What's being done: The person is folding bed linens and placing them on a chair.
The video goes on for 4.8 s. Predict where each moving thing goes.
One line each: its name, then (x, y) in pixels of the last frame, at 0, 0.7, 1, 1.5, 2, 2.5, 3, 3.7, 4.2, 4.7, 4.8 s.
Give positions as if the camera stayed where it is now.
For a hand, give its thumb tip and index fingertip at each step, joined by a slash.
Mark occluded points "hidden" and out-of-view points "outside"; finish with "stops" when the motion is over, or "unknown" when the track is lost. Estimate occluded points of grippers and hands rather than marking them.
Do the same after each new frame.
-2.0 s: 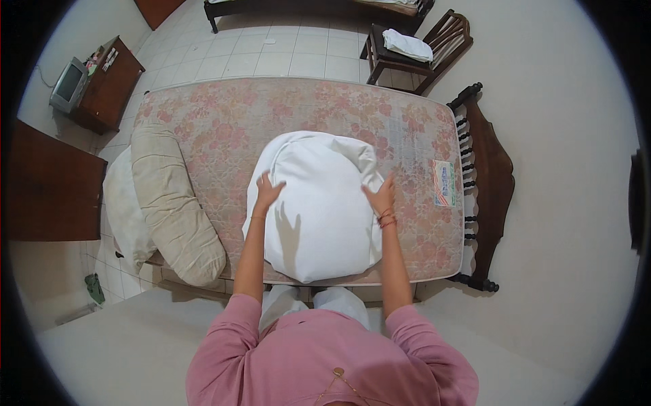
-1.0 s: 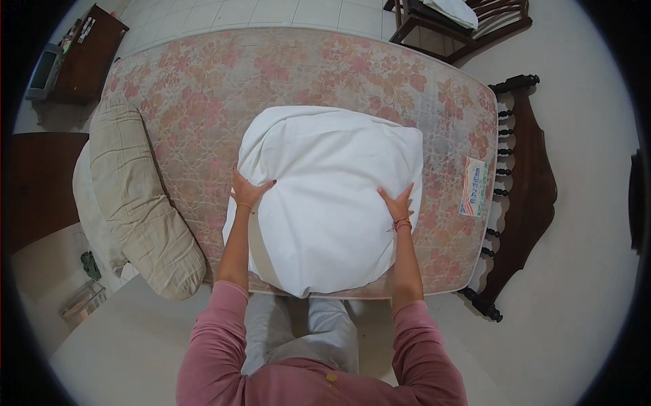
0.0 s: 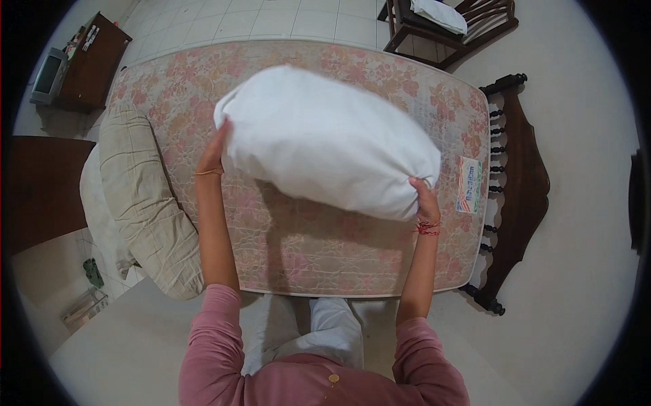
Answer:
large white bed sheet: (328, 144) (325, 194) (328, 193) (328, 195) (318, 210) (273, 272) (213, 309) (119, 289) (102, 279) (69, 245) (69, 245)
left hand: (232, 123)/(241, 119) (262, 206)/(246, 200) (283, 191)/(262, 170) (271, 192)/(250, 191) (255, 207)/(263, 205) (176, 263)/(198, 252) (142, 311)/(154, 292) (79, 276)/(89, 263) (76, 274)/(84, 264) (55, 247)/(63, 239) (55, 247)/(63, 239)
right hand: (408, 181)/(410, 171) (382, 225)/(406, 219) (379, 203)/(409, 191) (381, 200)/(400, 196) (379, 221)/(372, 217) (385, 262)/(377, 245) (317, 283)/(310, 259) (188, 297)/(196, 270) (150, 285)/(159, 263) (92, 242)/(101, 226) (90, 239)/(99, 223)

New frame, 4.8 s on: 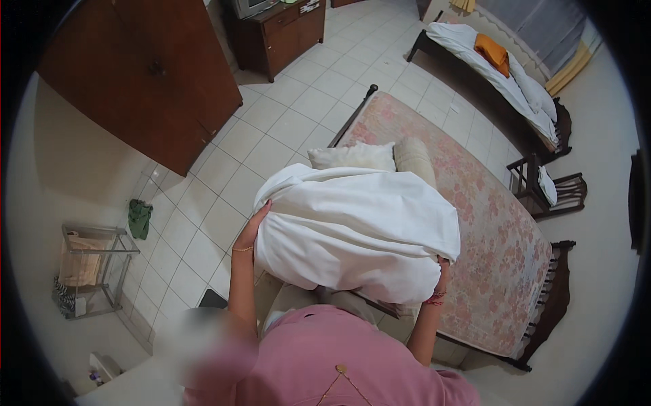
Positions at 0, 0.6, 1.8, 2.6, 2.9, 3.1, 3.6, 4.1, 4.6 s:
large white bed sheet: (354, 231) (327, 208) (232, 124) (284, 55) (310, 30) (331, 25) (389, 21) (444, 36) (489, 66)
left hand: (269, 201)/(282, 199) (243, 195)/(253, 194) (189, 100)/(200, 105) (245, 39)/(253, 46) (275, 15)/(283, 23) (301, 6)/(307, 15) outside/(381, 9) (440, 14)/(441, 22) (489, 48)/(488, 57)
right hand: (440, 255)/(436, 244) (416, 221)/(412, 212) (289, 154)/(298, 152) (324, 72)/(332, 74) (346, 46)/(352, 47) (361, 41)/(366, 44) (404, 43)/(408, 48) (453, 62)/(456, 67) (494, 84)/(496, 93)

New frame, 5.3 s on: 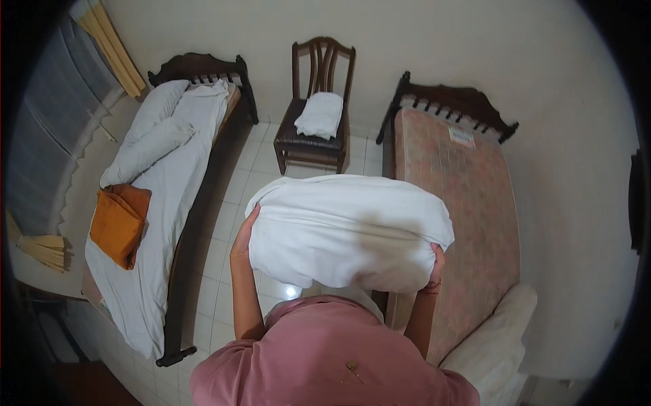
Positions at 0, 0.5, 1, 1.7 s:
large white bed sheet: (346, 231) (355, 145) (363, 89) (335, 75)
left hand: (260, 203)/(276, 204) (283, 136)/(293, 141) (308, 86)/(315, 93) (308, 85)/(308, 90)
right hand: (434, 243)/(426, 232) (420, 143)/(412, 140) (413, 85)/(406, 86) (353, 59)/(348, 64)

